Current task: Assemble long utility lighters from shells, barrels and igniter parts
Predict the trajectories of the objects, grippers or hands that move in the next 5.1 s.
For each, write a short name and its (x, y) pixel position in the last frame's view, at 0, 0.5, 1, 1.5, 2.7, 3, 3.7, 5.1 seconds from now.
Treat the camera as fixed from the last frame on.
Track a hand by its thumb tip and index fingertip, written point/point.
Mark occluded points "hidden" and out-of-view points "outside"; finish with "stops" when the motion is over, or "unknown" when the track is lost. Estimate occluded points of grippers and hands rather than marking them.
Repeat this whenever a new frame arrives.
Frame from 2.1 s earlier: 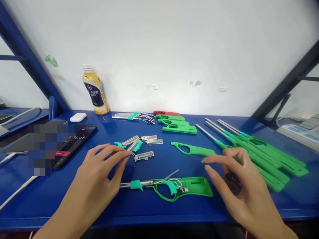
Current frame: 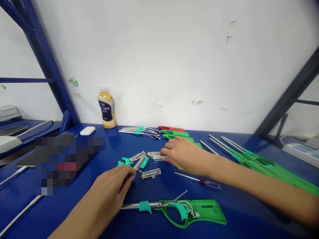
green utility lighter body with metal barrel: (177, 210) (177, 210) (177, 210) (179, 214) (182, 210) (181, 209) (180, 210) (185, 216)
clear lighter fuel tank: (160, 158) (176, 161) (182, 200) (182, 202) (216, 185) (218, 204) (212, 238) (214, 197)
left hand: (132, 173)/(136, 177) (140, 175)/(148, 177) (161, 192)/(170, 192) (165, 195)/(167, 208) (176, 195)/(184, 190) (180, 209)/(182, 193) (178, 207)/(185, 197) (182, 201)/(194, 206)
right hand: (165, 160)/(167, 158) (178, 162)/(173, 158) (193, 203)/(181, 194) (200, 204)/(179, 196) (219, 189)/(209, 182) (205, 199)/(212, 205) (201, 226)/(191, 213) (215, 202)/(205, 199)

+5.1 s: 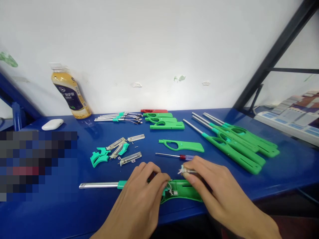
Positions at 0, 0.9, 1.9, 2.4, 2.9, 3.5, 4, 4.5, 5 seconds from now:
clear lighter fuel tank: (190, 171) (183, 181) stops
left hand: (160, 180)/(171, 181) (156, 182)/(169, 186) (157, 185)/(171, 186) (161, 183)/(171, 183) (156, 185)/(170, 183) (160, 186)/(171, 181) (167, 195)/(171, 182) (168, 193)/(165, 179) (166, 193)/(165, 184)
right hand: (189, 175)/(181, 173) (183, 184)/(170, 177) (180, 189)/(171, 180) (183, 186)/(172, 177) (186, 187)/(174, 178) (185, 183)/(175, 175) (186, 179)/(181, 179) (187, 184)/(177, 176) (191, 181)/(175, 174)

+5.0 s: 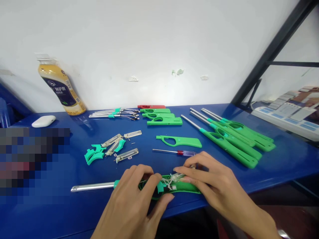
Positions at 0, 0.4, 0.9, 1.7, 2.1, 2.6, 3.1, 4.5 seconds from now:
green utility lighter body with metal barrel: (161, 187) (161, 187) (160, 186) (162, 182) (160, 185) (155, 185) (155, 184) (151, 186)
green lighter shell cover: (180, 141) (180, 141) (180, 141) (180, 141) (180, 141) (180, 141) (180, 141) (177, 166)
left hand: (163, 189)/(162, 180) (162, 189)/(163, 182) (162, 188)/(161, 180) (161, 190)/(167, 186) (161, 189)/(164, 166) (153, 186)/(155, 157) (151, 190)/(156, 162) (129, 183)/(137, 156)
right hand: (188, 177)/(172, 170) (185, 178)/(171, 173) (183, 182)/(172, 179) (185, 185)/(171, 174) (189, 166)/(177, 159) (169, 191)/(153, 181) (168, 191)/(154, 184) (203, 170)/(185, 157)

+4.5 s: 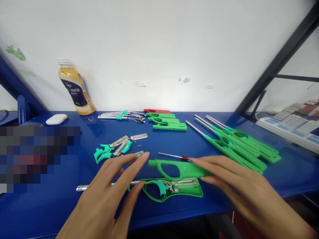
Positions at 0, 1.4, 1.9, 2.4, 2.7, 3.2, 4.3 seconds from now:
green utility lighter body with metal barrel: (159, 187) (158, 189) (157, 189) (158, 188) (163, 189) (162, 192) (178, 209)
green lighter shell cover: (183, 170) (173, 187) (173, 188) (174, 188) (180, 190) (178, 195) (199, 214)
left hand: (138, 183)/(147, 158) (133, 180)/(147, 184) (129, 193)/(145, 178) (126, 188)/(137, 181) (121, 189)/(145, 173) (122, 185)/(149, 178) unknown
right hand: (210, 176)/(192, 162) (197, 193)/(178, 183) (190, 195)/(177, 184) (182, 197)/(171, 177) (187, 201)/(178, 177) (183, 208)/(172, 180) (201, 226)/(183, 192)

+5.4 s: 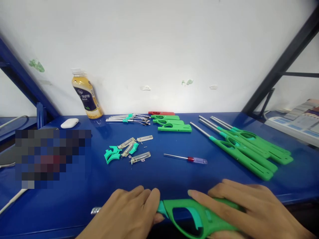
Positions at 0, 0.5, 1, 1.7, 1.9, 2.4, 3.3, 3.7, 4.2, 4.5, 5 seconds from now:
green utility lighter body with metal barrel: (184, 214) (183, 213) (182, 213) (160, 187) (161, 186) (161, 187) (151, 185) (155, 185) stops
green lighter shell cover: (207, 219) (205, 218) (203, 218) (175, 185) (176, 185) (178, 184) (166, 184) stops
tiny metal screw: (146, 147) (146, 147) (146, 147) (146, 147) (146, 147) (146, 147) (170, 162) (186, 173) (185, 172) stops

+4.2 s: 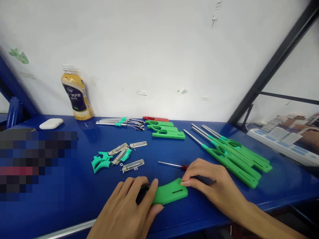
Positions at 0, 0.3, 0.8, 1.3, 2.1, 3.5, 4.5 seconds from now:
small screwdriver with red and purple handle: (183, 167) (183, 167) (183, 167) (183, 167) (187, 165) (197, 164) (205, 161)
tiny metal screw: (181, 182) (180, 182) (179, 182) (180, 182) (181, 183) (183, 183) (205, 186)
right hand: (181, 181)/(182, 183) (182, 181)/(181, 183) (188, 190)/(179, 190) (190, 192)/(180, 191) (199, 168)/(194, 163) (195, 161)/(195, 150) (201, 159)/(202, 143)

